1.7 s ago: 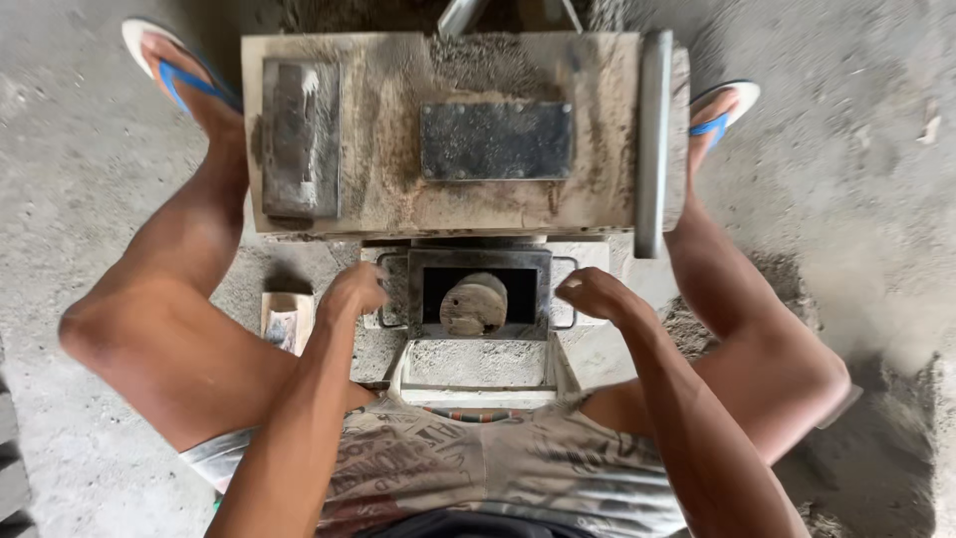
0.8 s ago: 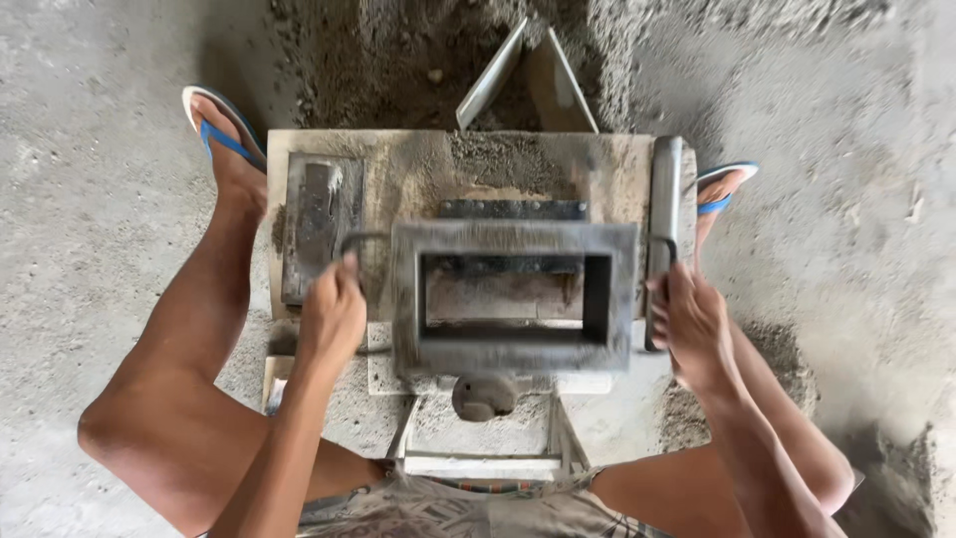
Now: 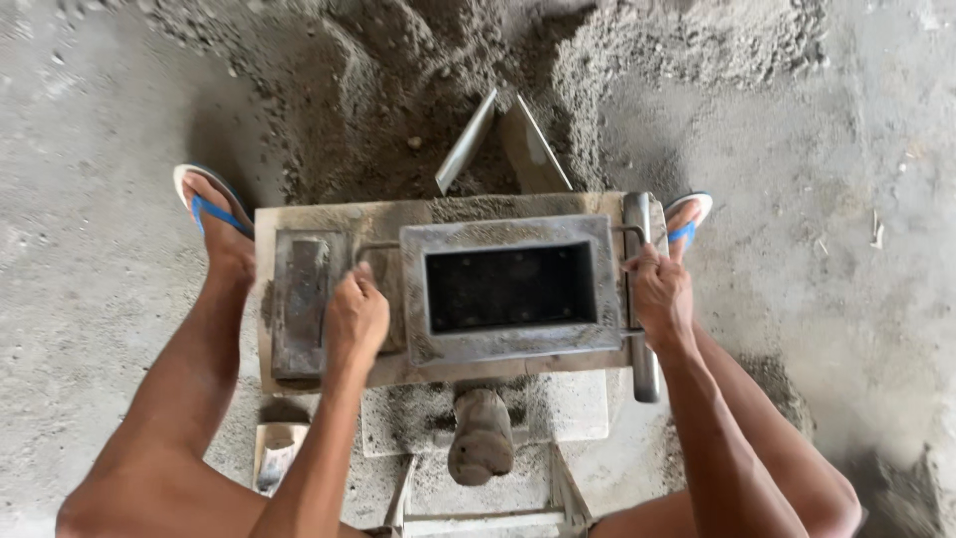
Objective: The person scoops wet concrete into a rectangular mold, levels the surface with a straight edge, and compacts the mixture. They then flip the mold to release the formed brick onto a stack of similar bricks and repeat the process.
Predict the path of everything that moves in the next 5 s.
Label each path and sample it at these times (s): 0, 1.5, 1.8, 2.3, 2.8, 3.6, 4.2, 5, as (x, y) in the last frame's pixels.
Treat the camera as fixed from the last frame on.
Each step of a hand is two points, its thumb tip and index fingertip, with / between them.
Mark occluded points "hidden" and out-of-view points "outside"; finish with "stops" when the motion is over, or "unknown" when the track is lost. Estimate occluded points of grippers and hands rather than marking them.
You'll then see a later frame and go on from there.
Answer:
long ridged metal scraper: (466, 140) outside (481, 21) (402, 109) (419, 108) (443, 114) (510, 183) (405, 122)
short curved metal scraper: (533, 146) (598, 58) (538, 37) (524, 104) (528, 135) (648, 111) (562, 229) (511, 171)
left hand: (364, 278)/(374, 294) outside/(500, 4) (466, 35)/(464, 46) (402, 126)/(394, 141) (422, 126)/(421, 139) (447, 169)/(437, 156) (487, 223)/(477, 205) (407, 137)/(392, 118)
right hand: (649, 257)/(625, 280) (591, 66)/(589, 68) (556, 72)/(547, 54) (538, 103)/(543, 105) (526, 149)/(523, 166) (640, 161)/(612, 191) (611, 246)/(592, 255) (532, 164)/(553, 172)

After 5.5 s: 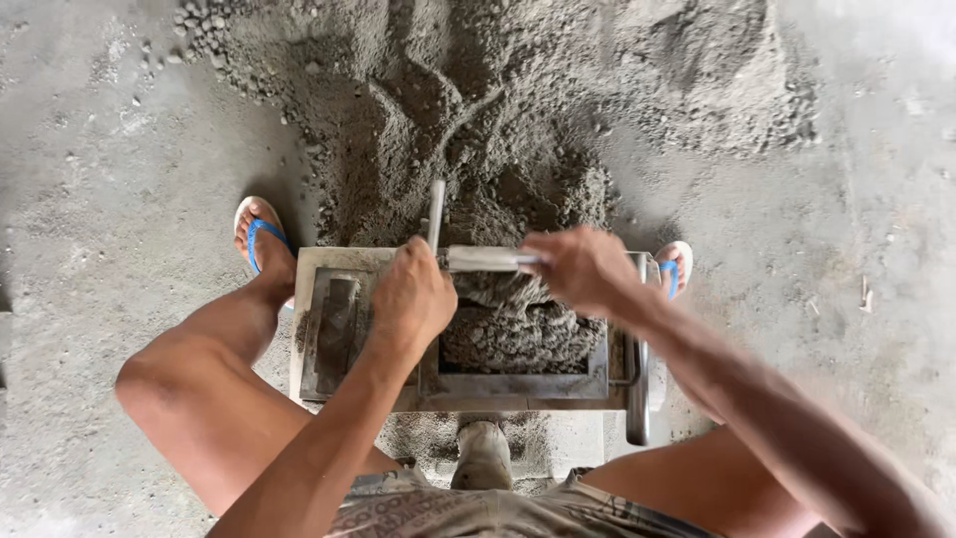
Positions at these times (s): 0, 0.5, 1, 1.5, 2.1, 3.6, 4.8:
long ridged metal scraper: (435, 224) (472, 269) (535, 307) (468, 262) (491, 260) (479, 171) (479, 171)
short curved metal scraper: (493, 260) (574, 264) (509, 375) (513, 303) (572, 385) (533, 182) (533, 182)
wooden tamping block: hidden hidden hidden hidden hidden (330, 442) (284, 492)
left hand: (441, 285)/(425, 267) (476, 357)/(458, 330) (502, 333)/(526, 322) (461, 337)/(447, 309) (469, 317)/(483, 282) (404, 277)/(399, 282) (320, 481)/(282, 475)
right hand: (544, 271)/(523, 273) (610, 355)/(591, 305) (576, 387)/(569, 393) (574, 343)/(531, 320) (632, 411)/(598, 397) (641, 323)/(639, 319) (220, 470)/(236, 467)

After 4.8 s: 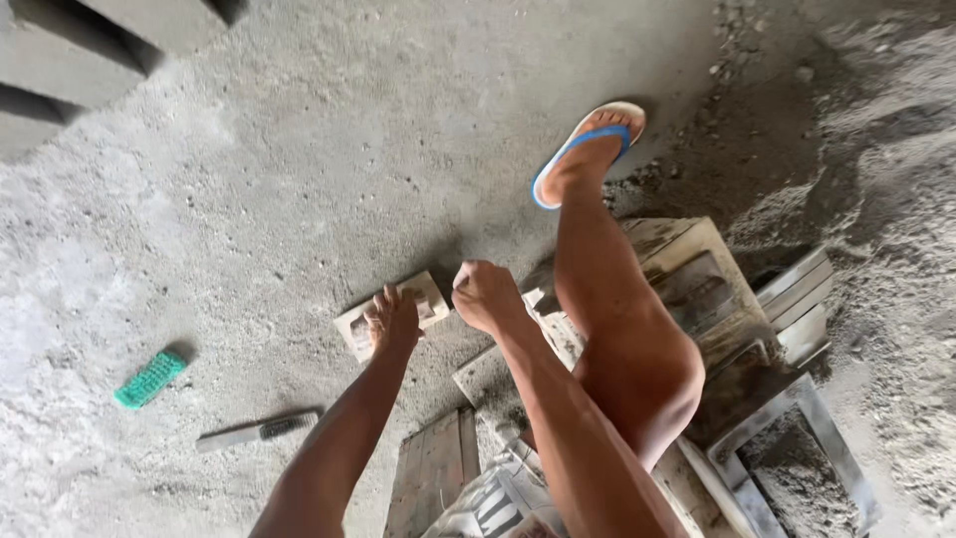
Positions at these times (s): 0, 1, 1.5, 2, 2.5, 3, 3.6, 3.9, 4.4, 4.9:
wooden tamping block: (391, 315) (858, 497) (787, 469) (787, 463) (762, 441) (749, 436) (735, 425) (717, 412) stops
left hand: (426, 341)/(409, 306) outside outside outside (745, 492)/(821, 438) (747, 491)/(820, 438) (744, 497)/(822, 443) (750, 502)/(821, 447) (770, 508)/(837, 452) outside/(868, 525)
right hand: (459, 292)/(458, 297) outside outside outside outside outside outside outside outside outside

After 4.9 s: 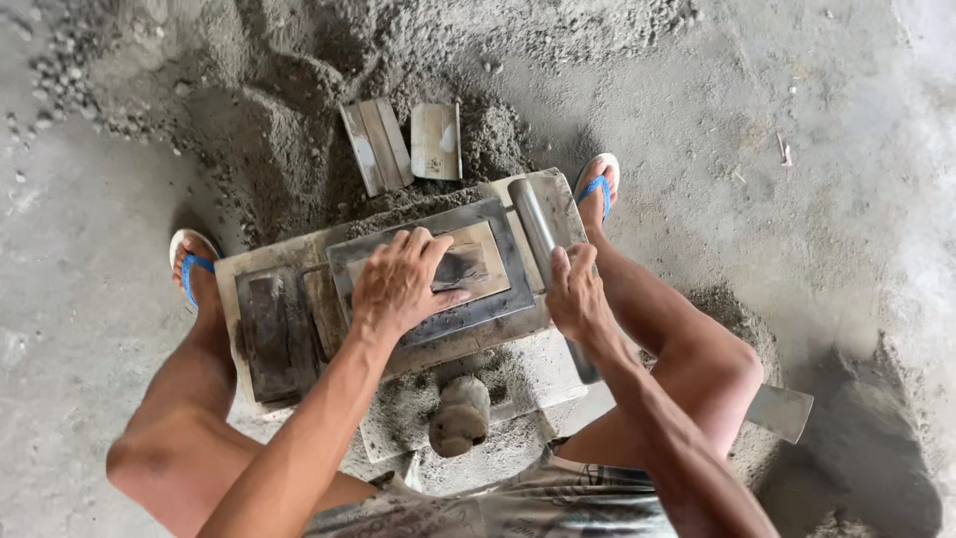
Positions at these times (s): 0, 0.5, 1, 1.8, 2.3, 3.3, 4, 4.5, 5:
wooden tamping block: (438, 271) (443, 257) (150, 327) (269, 447) stops
flat rectangular metal plate: (777, 411) (777, 411) (777, 411) (777, 411) (777, 411) (777, 405) (674, 436) (862, 435) (746, 262)
left hand: (464, 305)/(444, 255) (458, 286)/(441, 250) (129, 392)/(60, 353) (100, 424)/(60, 405) (436, 313)/(448, 277) (899, 366)/(844, 363) (906, 428)/(843, 410) (920, 374)/(869, 350) (502, 204)/(496, 175)
right hand: (557, 257)/(561, 267) (541, 281)/(539, 259) (124, 367)/(65, 326) (45, 481)/(13, 464) (451, 282)/(460, 234) (771, 432)/(767, 433) (664, 429)/(651, 427) (816, 442)/(821, 452) (707, 292)/(723, 283)

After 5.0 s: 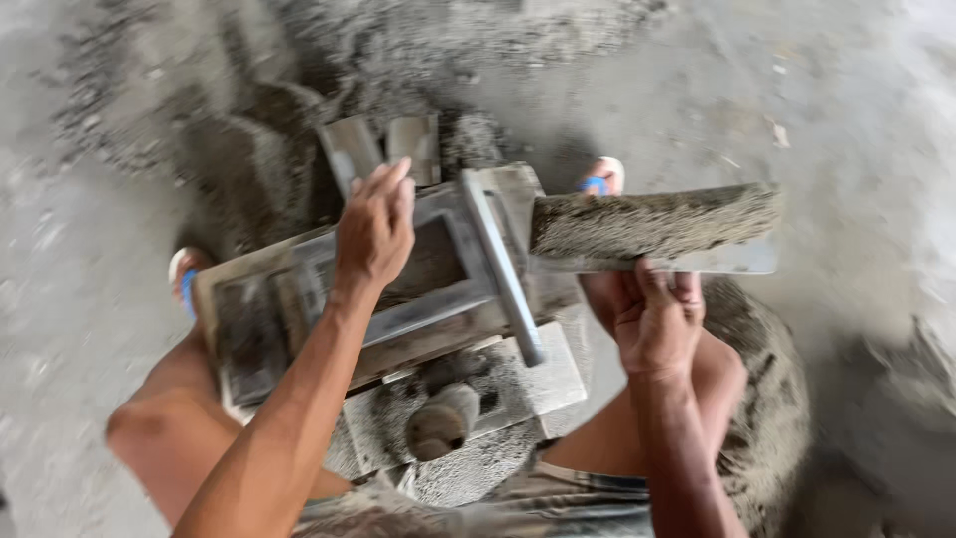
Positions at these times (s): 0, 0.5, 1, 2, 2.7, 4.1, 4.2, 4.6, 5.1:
flat rectangular metal plate: (657, 235) (432, 261) (278, 320) (432, 204) (410, 194) (252, 309) (269, 322) (407, 256) (356, 240)
left hand: (407, 199)/(407, 173) (317, 278)/(309, 248) (209, 299)/(218, 267) (332, 268)/(332, 272) (304, 250)/(309, 256) (159, 317)/(170, 279) (195, 301)/(205, 268) (310, 288)/(298, 257) (296, 287)/(295, 253)
right hand: (643, 275)/(659, 264) (486, 277)/(508, 252) (317, 320)/(335, 278) (487, 215)/(501, 206) (466, 213)/(479, 199) (320, 310)/(343, 290) (316, 328)/(338, 294) (454, 268)/(481, 231) (408, 236)/(421, 224)

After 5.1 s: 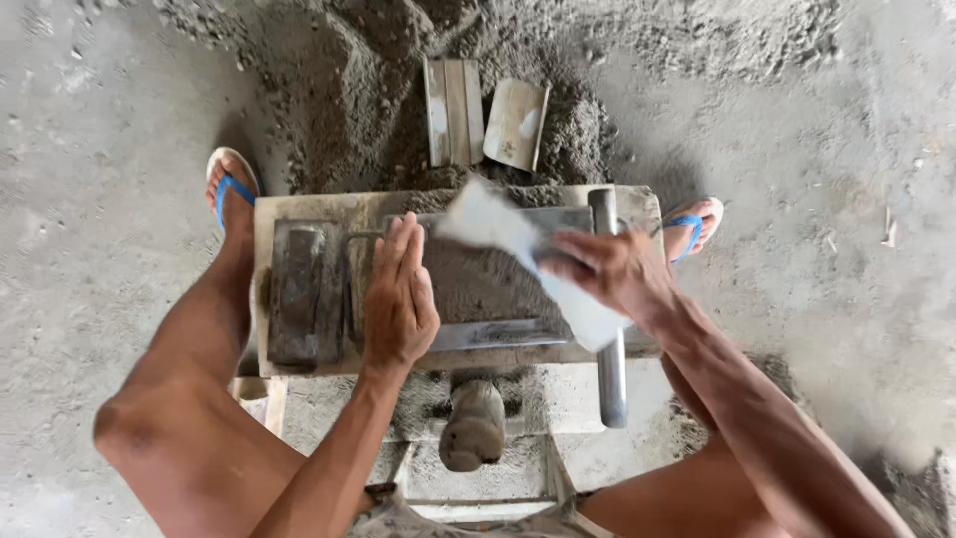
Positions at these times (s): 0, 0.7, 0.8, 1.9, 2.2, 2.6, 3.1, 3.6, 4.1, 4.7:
flat rectangular metal plate: (530, 262) (408, 325) (441, 306) (575, 302) (399, 317) (738, 300) (914, 524) (890, 496) hidden hidden
left hand: (419, 273)/(423, 230) (300, 289)/(309, 237) (334, 284)/(341, 236) (440, 275)/(433, 233) (383, 276)/(399, 224) (623, 260)/(654, 231) outside (801, 234)/(786, 229) (626, 118)/(634, 116) (307, 268)/(262, 272)
right hand: (560, 255)/(572, 242) (439, 321)/(465, 301) (458, 321)/(482, 297) (606, 322)/(604, 309) (424, 334)/(428, 320) (707, 338)/(713, 326) outside/(903, 531) (719, 385)/(728, 349) (642, 171)/(629, 152) (422, 333)/(415, 313)

